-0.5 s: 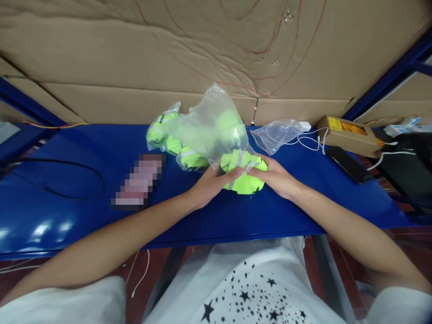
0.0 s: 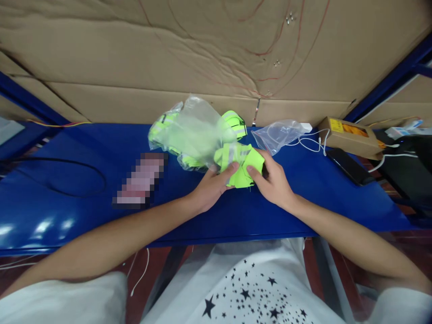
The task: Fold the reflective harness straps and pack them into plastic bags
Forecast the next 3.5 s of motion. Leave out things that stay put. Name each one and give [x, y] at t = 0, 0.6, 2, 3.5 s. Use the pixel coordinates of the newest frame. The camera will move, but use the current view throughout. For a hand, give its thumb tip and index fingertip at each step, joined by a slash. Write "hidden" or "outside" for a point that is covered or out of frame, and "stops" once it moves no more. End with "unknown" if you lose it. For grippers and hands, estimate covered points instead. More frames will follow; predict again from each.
folded neon yellow reflective harness: [240, 166] [236, 166] [232, 169] [258, 178]
clear plastic bag: [199, 131] [202, 122] [210, 127] [204, 144]
left hand: [240, 164]/[240, 156] [240, 165]/[241, 152] [240, 168]/[241, 159] [245, 198]/[249, 158]
right hand: [248, 167]/[249, 156] [249, 168]/[243, 149] [241, 183]/[236, 157] [253, 188]/[241, 175]

